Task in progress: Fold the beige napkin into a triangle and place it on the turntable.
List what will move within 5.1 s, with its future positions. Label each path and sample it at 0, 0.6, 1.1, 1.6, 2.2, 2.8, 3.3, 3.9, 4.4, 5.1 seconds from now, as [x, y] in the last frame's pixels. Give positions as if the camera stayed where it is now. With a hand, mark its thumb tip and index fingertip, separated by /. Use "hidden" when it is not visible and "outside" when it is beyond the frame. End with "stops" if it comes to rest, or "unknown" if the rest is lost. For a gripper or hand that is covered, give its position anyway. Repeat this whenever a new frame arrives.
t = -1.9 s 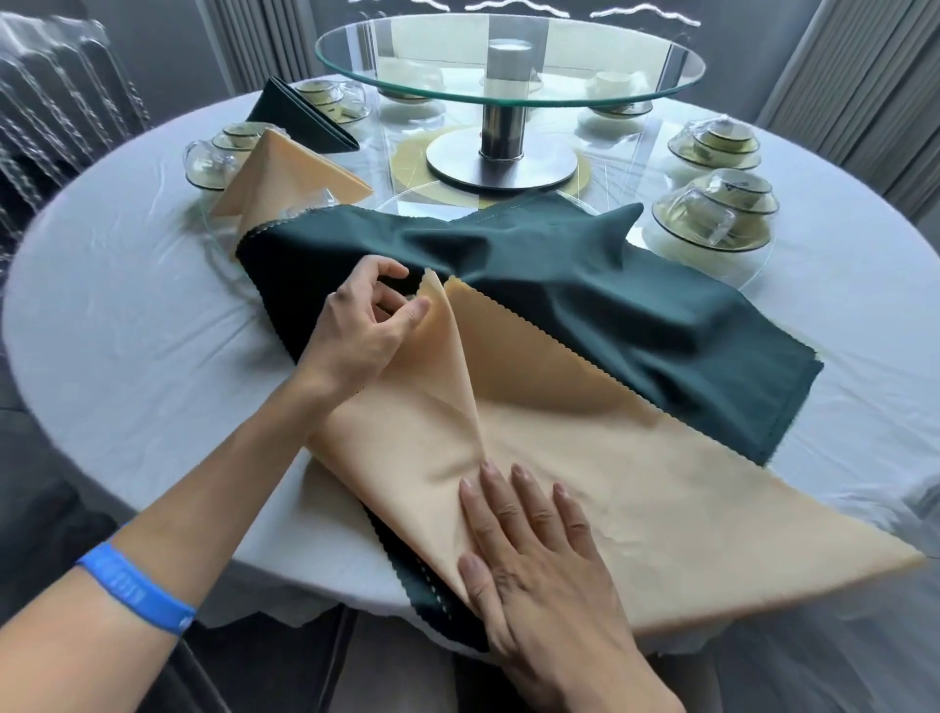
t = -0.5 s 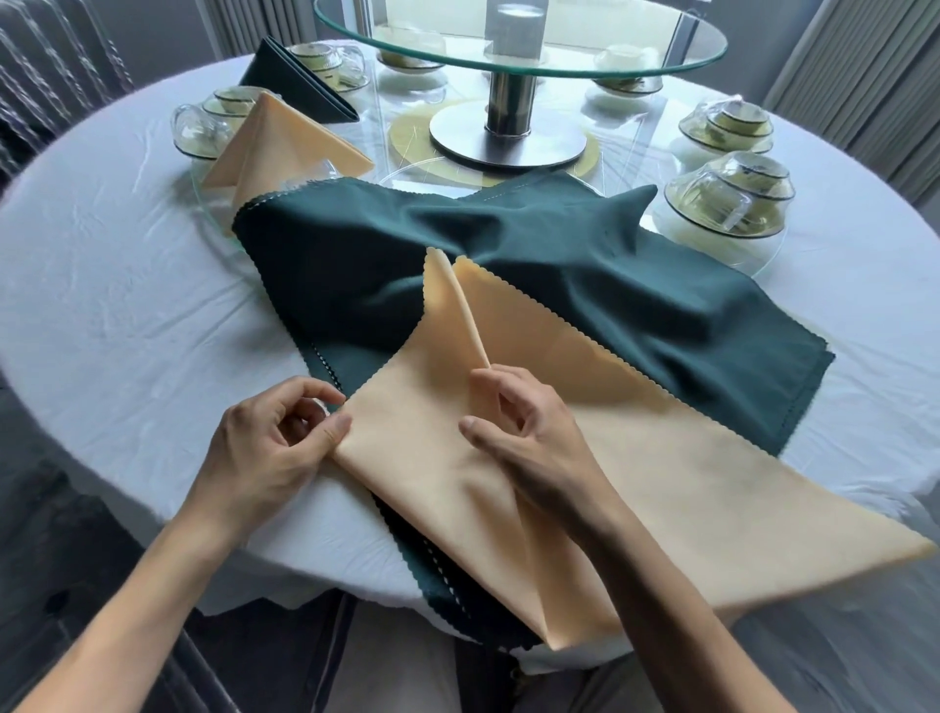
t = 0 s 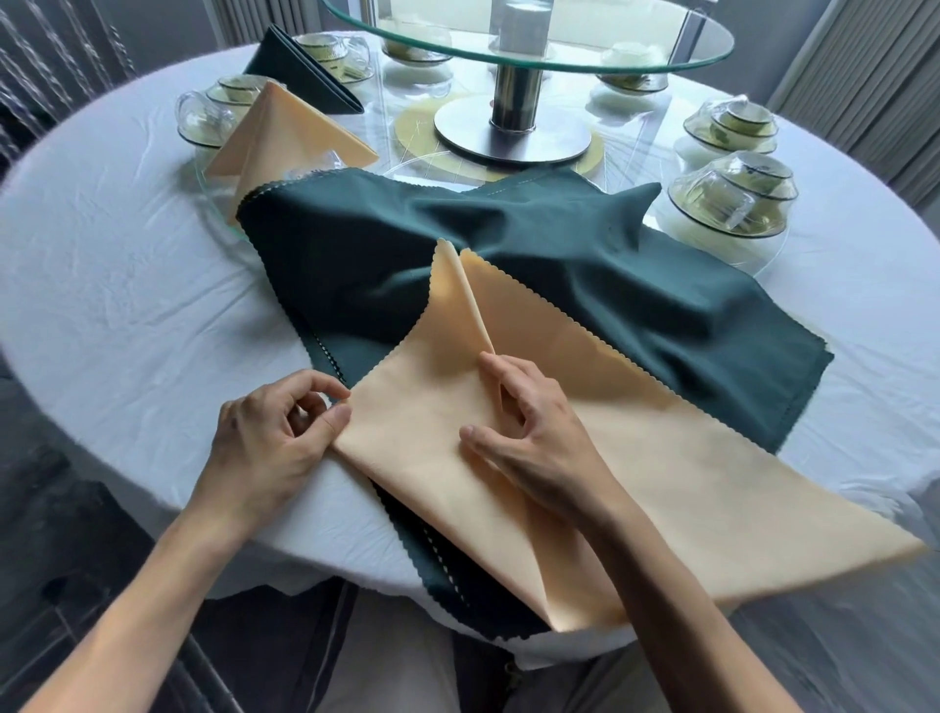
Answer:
beige napkin: [595, 448] [564, 431] [568, 434] [569, 447] [494, 460] [448, 446] [439, 450] [439, 449] [483, 476] [540, 511]
left hand: [348, 407]/[347, 407] [473, 532]/[463, 462] [459, 514]/[449, 447] [522, 583]/[537, 567] [383, 589]/[400, 580] [387, 610]/[456, 579] [368, 587]/[457, 545] [382, 593]/[457, 549] unknown
right hand: [463, 426]/[478, 353] [485, 501]/[475, 434] [510, 628]/[504, 507] [690, 595]/[632, 521] [693, 381]/[692, 381] [527, 323]/[526, 326] [515, 331]/[521, 325] [572, 504]/[575, 432] unknown

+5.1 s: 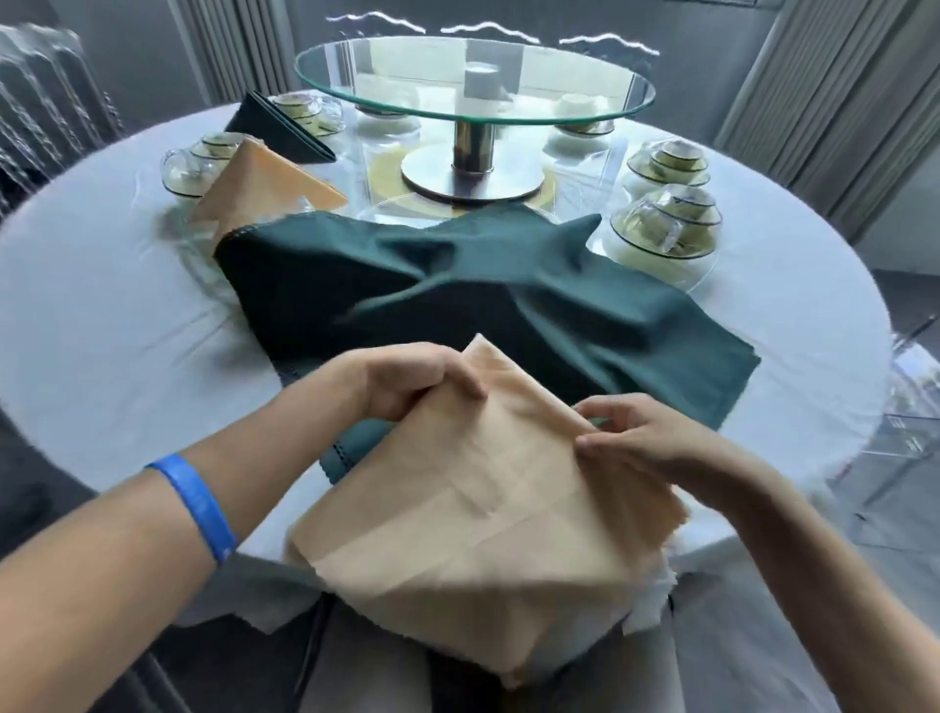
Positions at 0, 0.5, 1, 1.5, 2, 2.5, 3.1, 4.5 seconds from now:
beige napkin: [492, 507] [483, 529] [477, 506] [481, 507] [487, 458] [503, 456] [500, 501] [512, 487]
left hand: [482, 401]/[496, 412] [473, 393]/[487, 363] [334, 510]/[356, 457] [436, 429]/[437, 430] [417, 386]/[429, 384] [423, 402]/[425, 396] [343, 442]/[357, 446] [504, 511]/[487, 457]
right hand: [577, 440]/[561, 433] [518, 423]/[506, 399] [606, 513]/[603, 458] [540, 417]/[537, 420] [575, 390]/[577, 398] [619, 411]/[609, 403] [630, 497]/[589, 493] [528, 491]/[529, 449]

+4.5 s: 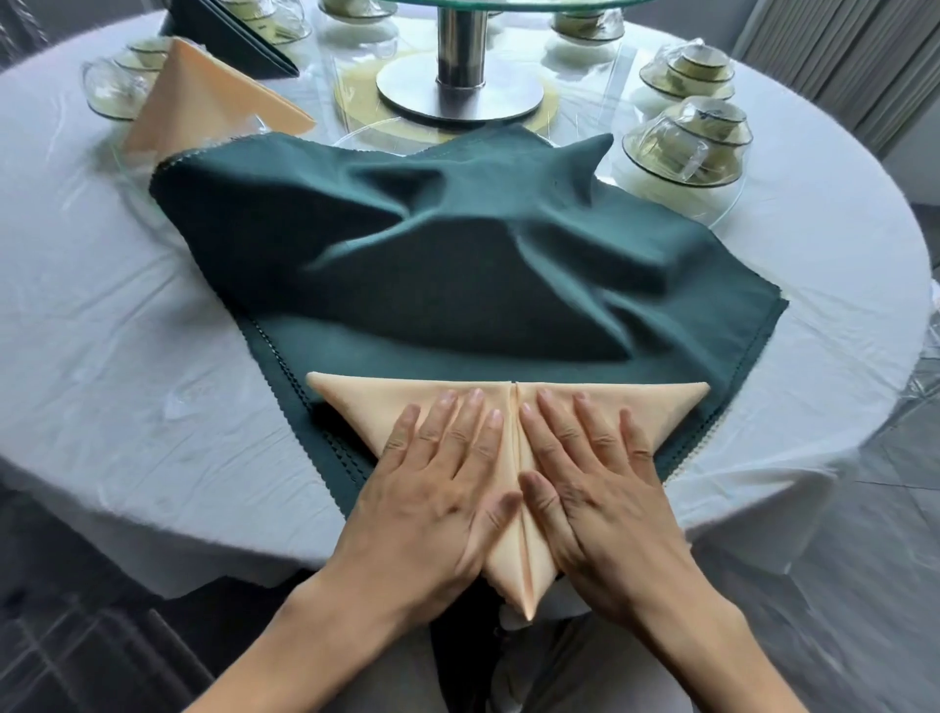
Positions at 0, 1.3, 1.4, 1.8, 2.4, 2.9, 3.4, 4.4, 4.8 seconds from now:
beige napkin: [514, 456] [518, 448] [506, 447] [512, 443] [515, 438] [556, 448] [508, 452] [501, 452] [496, 444]
left hand: [506, 485]/[484, 422] [482, 473]/[488, 396] [420, 448]/[428, 371] [455, 413]/[478, 375] [485, 397]/[551, 404] [543, 391]/[605, 362] [493, 437]/[493, 366] [382, 502]/[397, 488] [379, 501]/[391, 486]
right hand: [532, 462]/[532, 411] [505, 524]/[508, 460] [503, 526]/[507, 458] [503, 528]/[504, 460] [506, 529]/[502, 461] [544, 476]/[540, 420] [572, 442]/[577, 384] [629, 512]/[626, 490] [642, 495]/[624, 480]

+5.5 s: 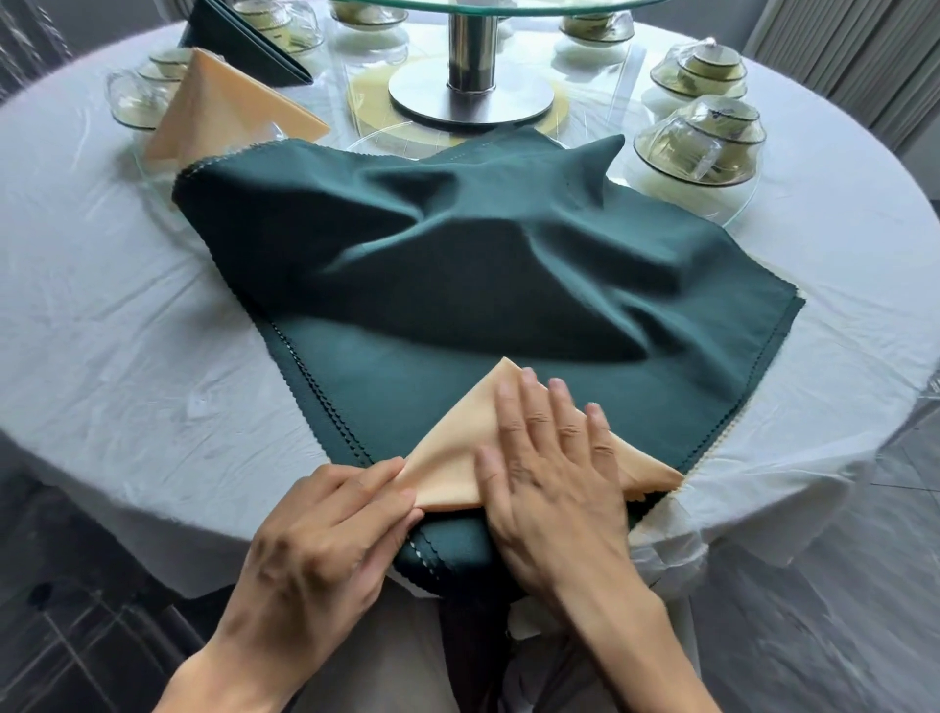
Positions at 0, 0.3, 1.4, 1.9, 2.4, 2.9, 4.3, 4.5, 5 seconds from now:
beige napkin: [485, 441] [512, 425] [581, 428] [588, 437] [509, 441] [527, 448] [579, 306] [574, 304] [672, 265]
dark green napkin: [485, 294] [485, 294] [485, 294] [485, 294] [485, 294] [485, 294] [491, 284] [503, 268] [504, 332]
stack of green and beige napkins: hidden hidden hidden hidden hidden hidden [303, 418] [316, 391] [361, 422]
left hand: [405, 508]/[405, 502] [502, 438]/[499, 380] [552, 499]/[545, 493] [518, 454]/[510, 332] [483, 462]/[491, 397] [492, 469]/[485, 394] [470, 159]/[417, 159] [474, 151]/[458, 161] [444, 217]/[500, 162]
right hand: [495, 453]/[515, 396] [515, 455]/[529, 397] [549, 479]/[558, 444] [647, 433]/[612, 434] [516, 442]/[506, 389] [595, 451]/[598, 408] [603, 328]/[583, 330] [602, 328]/[582, 330] [720, 286]/[690, 290]

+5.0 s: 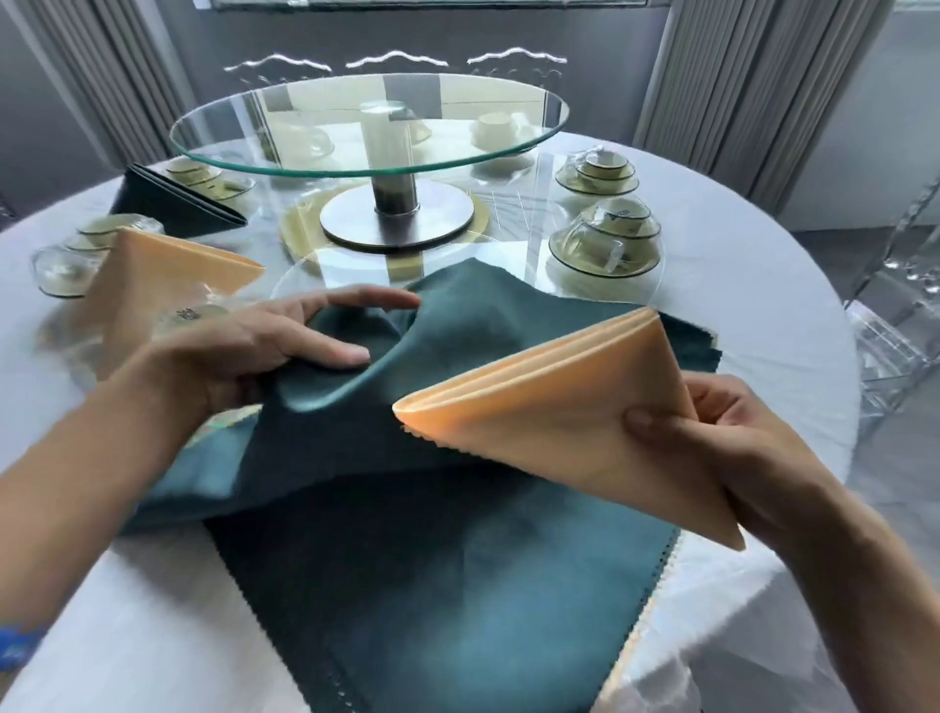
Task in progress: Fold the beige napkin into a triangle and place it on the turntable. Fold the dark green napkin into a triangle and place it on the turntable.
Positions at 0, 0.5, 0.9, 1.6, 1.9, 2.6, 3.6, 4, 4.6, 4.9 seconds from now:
beige napkin: [580, 419] [396, 360] [258, 327] [318, 362] [328, 349] [90, 291] stops
dark green napkin: [441, 485] [446, 552] [437, 546] [415, 558] [415, 558] [415, 558] [415, 558] [415, 558] [428, 577] [439, 569]
stack of green and beige napkins: [286, 647] [76, 568] [56, 582] [81, 577] [81, 577] [81, 577] [81, 577] [81, 577] [319, 512] [325, 509]
left hand: [364, 381]/[414, 317] [373, 582]/[414, 530] [356, 624]/[388, 582] [335, 418]/[346, 384] [315, 414]/[312, 399] [290, 426]/[283, 388] [422, 430]/[448, 407] [387, 426]/[388, 398] [288, 438]/[301, 400] [287, 431]/[287, 397]
right hand: [631, 423]/[606, 426] [475, 322]/[468, 347] [329, 338]/[330, 341] [364, 414]/[384, 409] [374, 418]/[387, 408] [504, 391]/[523, 381] [484, 395]/[521, 425] [485, 408]/[493, 405] [493, 492]/[533, 467] [505, 504]/[511, 497]

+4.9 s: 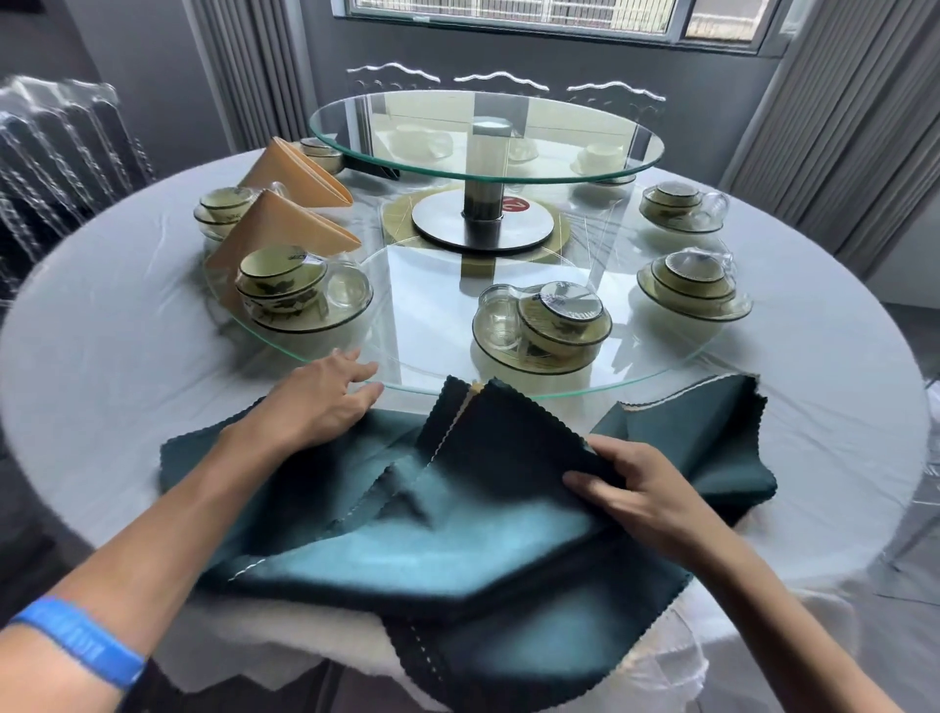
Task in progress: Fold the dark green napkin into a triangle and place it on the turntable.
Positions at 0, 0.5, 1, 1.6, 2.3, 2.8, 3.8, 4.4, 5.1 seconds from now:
dark green napkin: [492, 522] [528, 519] [529, 466] [508, 408] [486, 429] [517, 442] [526, 459] [517, 480] [485, 420]
stack of green and beige napkins: [419, 441] [508, 398] [637, 355] [508, 252] [364, 332] stops
left hand: [378, 383]/[379, 356] [467, 519]/[454, 422] [436, 433]/[442, 414] [465, 344]/[471, 317] [424, 599]/[446, 564] [440, 549]/[432, 566] [411, 536]/[434, 516] [453, 575]/[430, 515] [487, 570]/[479, 497]
right hand: [561, 477]/[563, 476] [638, 455]/[649, 474] [667, 362]/[674, 380] [582, 353]/[582, 323] [534, 666]/[521, 554] [621, 616]/[599, 595] [649, 558]/[617, 531] [601, 467]/[582, 401] [525, 271]/[538, 279]

